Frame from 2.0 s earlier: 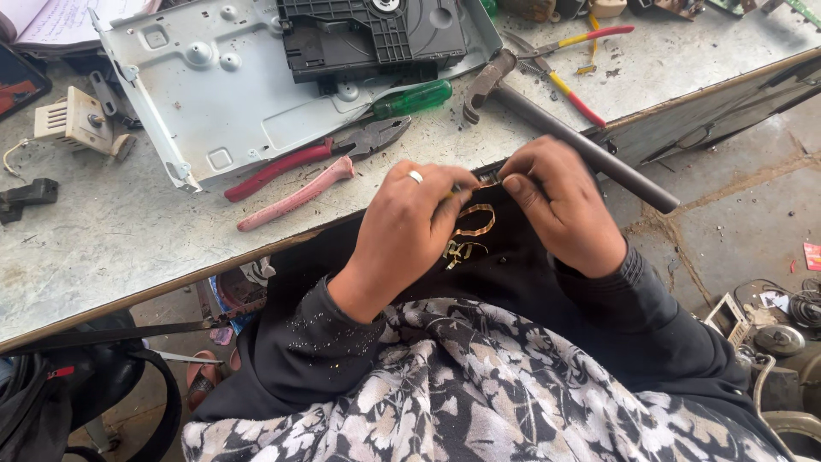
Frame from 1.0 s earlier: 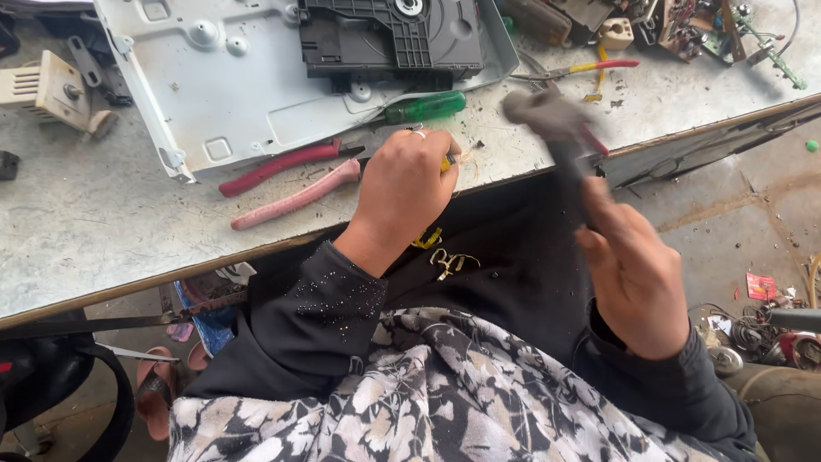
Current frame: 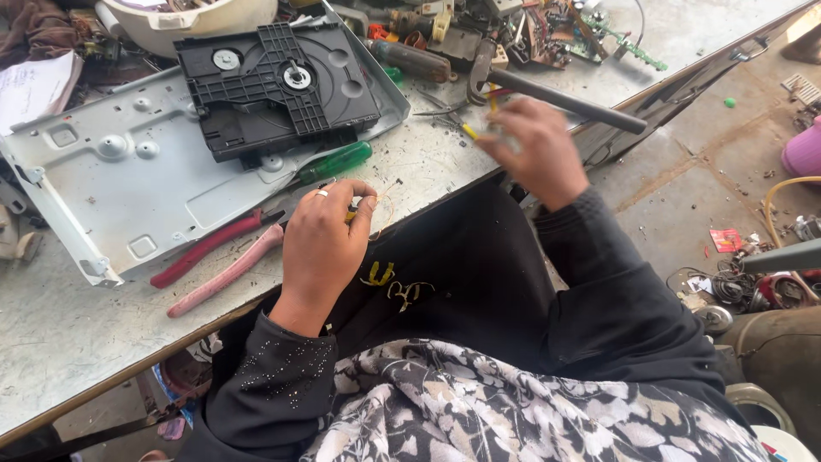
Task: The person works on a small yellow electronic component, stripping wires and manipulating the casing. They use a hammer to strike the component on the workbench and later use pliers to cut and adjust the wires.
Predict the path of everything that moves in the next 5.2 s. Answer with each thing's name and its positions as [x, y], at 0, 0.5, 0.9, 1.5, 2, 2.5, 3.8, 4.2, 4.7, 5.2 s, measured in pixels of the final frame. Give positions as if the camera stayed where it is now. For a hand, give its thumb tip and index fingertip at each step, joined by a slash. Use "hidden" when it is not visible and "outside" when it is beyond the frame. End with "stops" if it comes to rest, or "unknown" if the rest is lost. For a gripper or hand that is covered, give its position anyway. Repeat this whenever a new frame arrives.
small yellow component with copper wire: [350, 213] [347, 216] [337, 221] [238, 320] [222, 331] [243, 333] [256, 328] [183, 327] [252, 327] [252, 326]
small cutting pliers with red and yellow handles: [464, 118] [490, 60] [523, 64] [419, 206] [377, 280] [352, 294] [366, 299] [361, 308] [361, 299] [360, 300]
left hand: [372, 200]/[367, 199] [369, 202]/[363, 202] [363, 199]/[359, 197] [268, 297]/[274, 288] [261, 308]/[265, 294] [285, 301]/[280, 290] [295, 296]/[289, 290] [227, 282]/[229, 276] [290, 295]/[286, 288] [291, 293]/[288, 290]
right hand: [489, 136]/[496, 119] [516, 68]/[508, 71] [554, 78]/[520, 97] [475, 284]/[404, 189] [377, 340]/[372, 256] [370, 345]/[343, 255] [392, 365]/[340, 281] [395, 372]/[338, 296] [388, 357]/[340, 283] [388, 357]/[338, 282]

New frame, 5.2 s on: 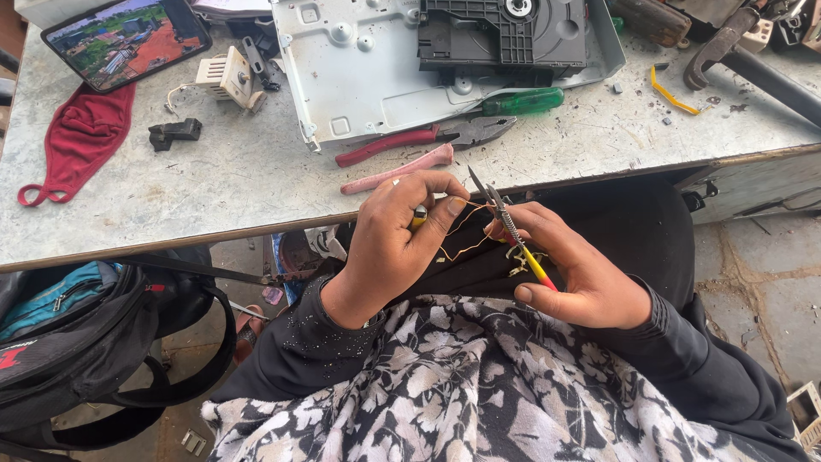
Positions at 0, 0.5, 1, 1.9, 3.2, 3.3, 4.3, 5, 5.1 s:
small yellow component with copper wire: [418, 217] [422, 222] [417, 212] [439, 222] [434, 220] [435, 220] [423, 226] [434, 221] [435, 221]
small cutting pliers with red and yellow handles: [513, 232] [532, 230] [535, 228] [517, 228] [511, 238] [511, 238] [494, 239] [520, 247] [520, 248]
left hand: [460, 201]/[457, 198] [458, 208]/[456, 199] [444, 207]/[459, 197] [475, 228]/[480, 202] [475, 227]/[476, 215] [475, 228]/[476, 216] [459, 232]/[459, 219] [475, 224]/[475, 214] [476, 223]/[477, 213]
right hand: [519, 293]/[495, 210] [521, 265]/[510, 208] [520, 278]/[505, 201] [511, 273]/[499, 214] [517, 292]/[491, 227] [516, 292]/[491, 227] [502, 283]/[480, 233] [519, 292]/[484, 233] [521, 294]/[487, 228]

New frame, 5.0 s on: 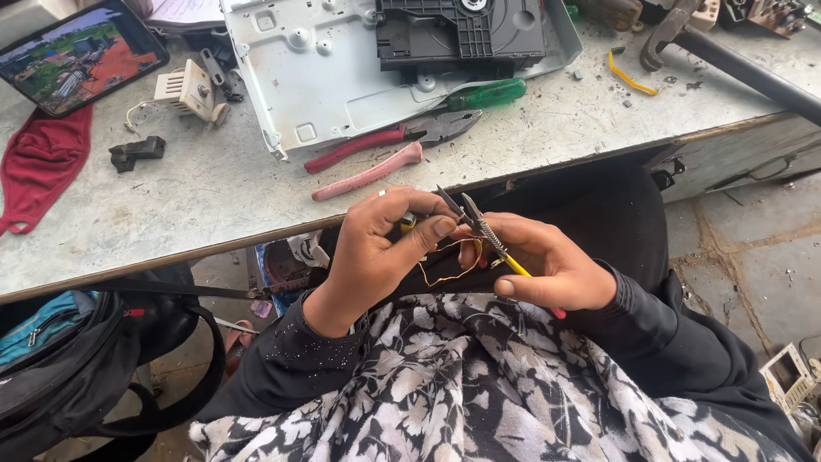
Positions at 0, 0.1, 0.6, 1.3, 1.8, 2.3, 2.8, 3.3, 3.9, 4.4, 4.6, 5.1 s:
small cutting pliers with red and yellow handles: [495, 245] [495, 246] [488, 241] [492, 238] [483, 236] [484, 241] [493, 242] [484, 241] [481, 238] [479, 229] [479, 225] [498, 224]
left hand: [449, 225]/[449, 215] [450, 224]/[450, 214] [449, 221]/[449, 206] [441, 219]/[456, 205] [449, 219]/[460, 220] [447, 219]/[461, 214] [447, 220]/[456, 221] [437, 228]/[453, 229] [445, 208]/[463, 196] [443, 202]/[461, 189] [444, 201]/[461, 184] [450, 212]/[456, 216]
right hand: [498, 290]/[460, 233] [500, 292]/[462, 228] [489, 288]/[465, 239] [491, 284]/[466, 236] [479, 273]/[472, 203] [479, 277]/[469, 220] [494, 279]/[466, 226] [475, 258]/[483, 203] [478, 268]/[473, 214] [479, 263]/[469, 226] [478, 250]/[477, 213] [491, 240]/[501, 196]

